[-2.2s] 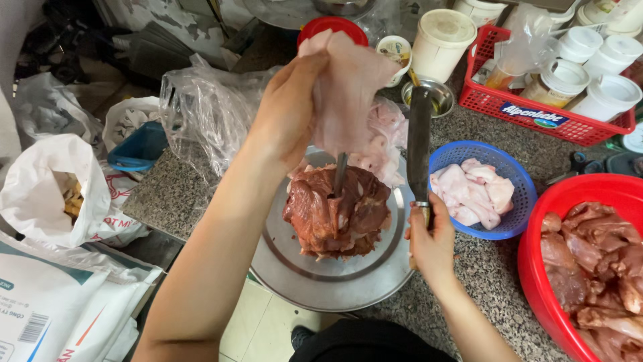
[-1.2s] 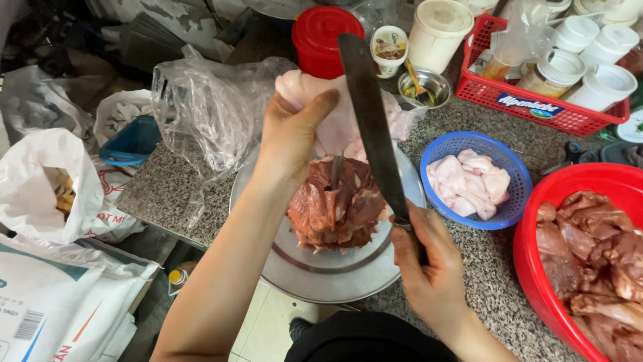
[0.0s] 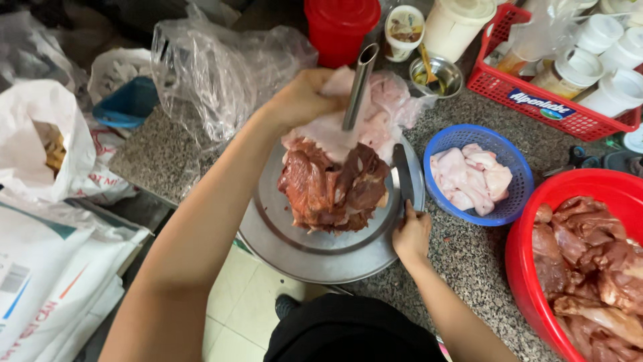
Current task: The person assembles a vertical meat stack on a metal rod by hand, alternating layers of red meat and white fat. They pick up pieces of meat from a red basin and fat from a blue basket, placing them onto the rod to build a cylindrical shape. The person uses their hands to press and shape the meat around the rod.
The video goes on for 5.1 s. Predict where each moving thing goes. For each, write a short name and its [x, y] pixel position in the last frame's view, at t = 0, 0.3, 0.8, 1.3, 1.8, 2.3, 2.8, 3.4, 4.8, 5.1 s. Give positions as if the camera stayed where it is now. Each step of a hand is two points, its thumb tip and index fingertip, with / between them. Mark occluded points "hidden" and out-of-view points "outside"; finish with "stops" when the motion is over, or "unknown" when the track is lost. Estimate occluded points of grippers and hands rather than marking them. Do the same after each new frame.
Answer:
sheet of white fat: [330, 129] [329, 156] [324, 161] [326, 153] stops
small piece of white fat: hidden hidden [283, 126] [283, 126] [298, 126] [244, 110] [306, 204] [377, 178] [358, 185] [349, 179]
left hand: [353, 101]/[355, 87] [345, 137]/[347, 133] [319, 139]/[323, 132] [284, 147]/[281, 145] [307, 142]/[299, 140] [246, 106]/[255, 111] [317, 223]/[321, 218] [379, 194]/[371, 176] [341, 201]/[335, 192] [330, 186]/[324, 183]
right hand: [403, 221]/[409, 202] [394, 222]/[408, 203] [390, 186]/[400, 166] [352, 167]/[339, 154] [393, 167]/[389, 158] [386, 162]/[377, 154] [323, 243]/[321, 179] [394, 192]/[387, 174] [352, 177]/[360, 172] [355, 166]/[357, 154]

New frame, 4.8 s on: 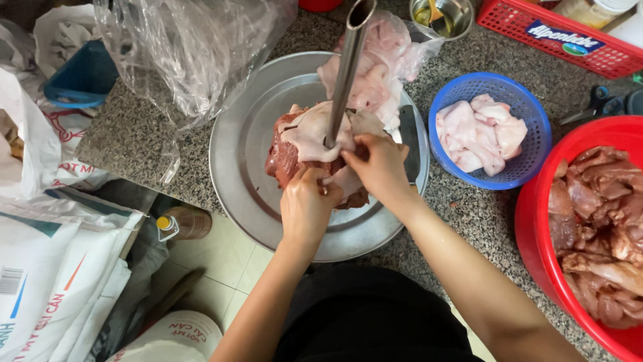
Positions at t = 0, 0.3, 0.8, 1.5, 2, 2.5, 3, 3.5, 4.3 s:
small piece of white fat: [352, 169] [341, 164] [341, 165] [368, 147] stops
slice of red meat: hidden hidden hidden hidden hidden [540, 225] [556, 198] outside [459, 140]
left hand: [333, 187]/[326, 178] [320, 173]/[314, 169] [320, 155]/[303, 156] [309, 179]/[295, 174] [317, 188]/[316, 174] [464, 225]/[473, 221] [488, 242]/[494, 238] [560, 242]/[567, 224] [441, 109]/[448, 108]
right hand: [345, 156]/[353, 149] [347, 144]/[348, 130] [349, 155]/[355, 138] [342, 165]/[339, 151] [474, 177]/[474, 168] [560, 243]/[550, 228] [537, 213]/[533, 208] outside [536, 102]/[519, 94]

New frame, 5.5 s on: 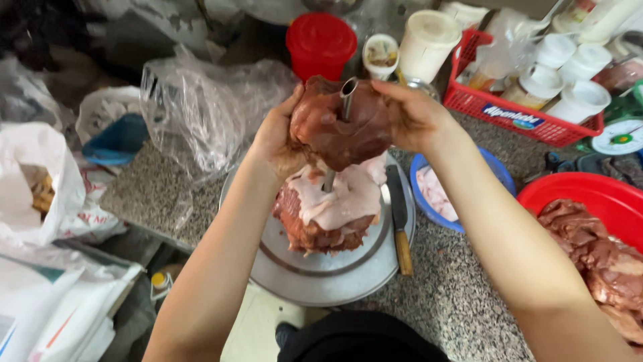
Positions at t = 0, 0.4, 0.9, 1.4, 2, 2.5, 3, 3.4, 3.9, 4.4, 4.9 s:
slice of red meat: [342, 123] [337, 183] [333, 181] [336, 179] [342, 189] [342, 180] stops
slice of red meat: [533, 227] [533, 227] [533, 227] [533, 227] [533, 227] [533, 227] [533, 227] [522, 221] [560, 220] outside [484, 167]
left hand: [298, 88]/[331, 99] [310, 157]/[314, 162] [280, 164]/[259, 160] [336, 199]/[326, 191] [321, 216]/[322, 209] [345, 190]/[337, 162] [333, 202]/[323, 173] [408, 223]/[414, 211] [446, 249]/[453, 235] [619, 243]/[618, 184] [494, 150]/[491, 150]
right hand: [378, 83]/[358, 88] [356, 160]/[353, 161] [364, 156]/[362, 159] [367, 181]/[370, 172] [384, 197]/[385, 191] [349, 184]/[348, 163] [415, 199]/[419, 181] [511, 251]/[521, 228] [574, 217]/[582, 209] outside/[631, 192] [497, 175]/[488, 150]

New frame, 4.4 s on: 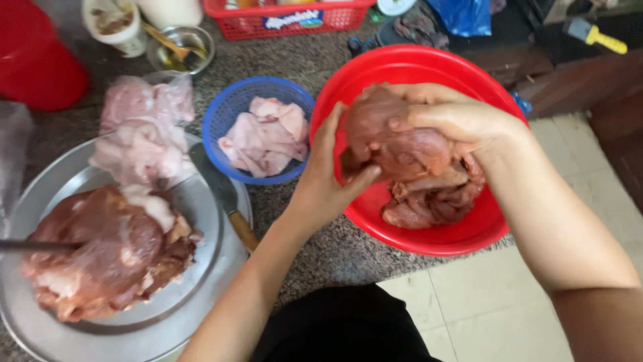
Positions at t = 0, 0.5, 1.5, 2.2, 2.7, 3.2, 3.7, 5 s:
slice of red meat: [392, 139] [183, 176] outside [85, 260] outside outside [115, 236] [79, 255]
left hand: [371, 169]/[338, 108] [138, 174]/[144, 171] outside [88, 316]/[92, 305] outside outside [44, 220]/[56, 211] [64, 280]/[28, 255]
right hand: [394, 124]/[366, 103] [212, 171]/[186, 146] outside outside/[2, 239] outside outside [115, 172]/[119, 177] [106, 235]/[107, 213]

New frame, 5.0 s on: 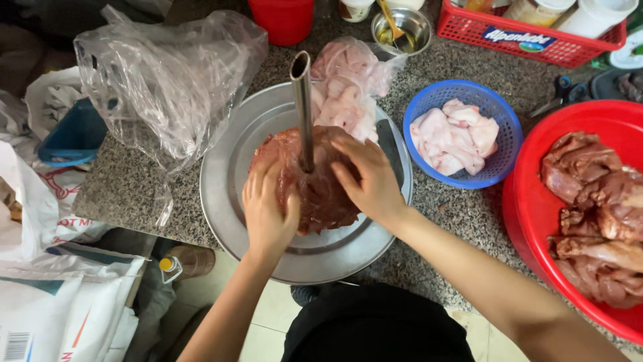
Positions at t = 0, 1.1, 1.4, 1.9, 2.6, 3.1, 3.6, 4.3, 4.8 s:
slice of red meat: [309, 176] [329, 178] stops
large sheet of white fat: hidden [473, 123] [473, 123] [440, 137] [452, 122] [469, 130] [532, 81] [493, 124] [494, 141]
left hand: [295, 190]/[280, 159] [309, 221]/[293, 208] [421, 190]/[423, 174] [430, 131]/[420, 112] [432, 102]/[434, 84] [459, 119]/[464, 114] [513, 69]/[524, 70] [472, 98]/[467, 102] [433, 160]/[440, 138]
right hand: [333, 169]/[333, 149] [523, 187]/[530, 172] [517, 189]/[525, 176] [524, 188]/[537, 175] [524, 190]/[535, 179] [525, 189]/[534, 179] [531, 165]/[545, 152] [514, 99]/[501, 96] [512, 105]/[489, 109]

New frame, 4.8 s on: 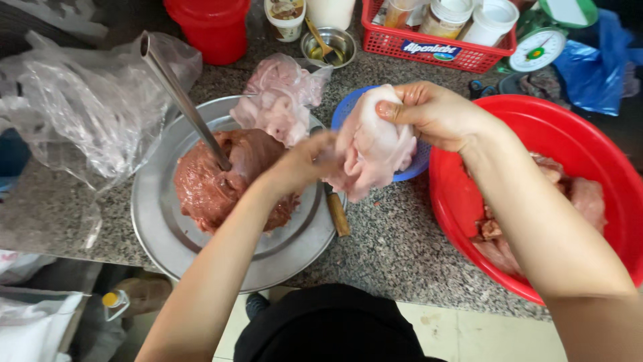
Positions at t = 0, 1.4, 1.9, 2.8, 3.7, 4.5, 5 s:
large sheet of white fat: [370, 143] [170, 130] [156, 122] outside [220, 170] [243, 186] [243, 190]
left hand: [337, 167]/[344, 146] [103, 89]/[121, 73] [137, 61]/[155, 58] unknown
right hand: [380, 109]/[366, 115] [279, 111]/[267, 107] [221, 142]/[216, 137] outside [291, 144]/[271, 137] [314, 196]/[305, 194] [248, 157]/[248, 151]

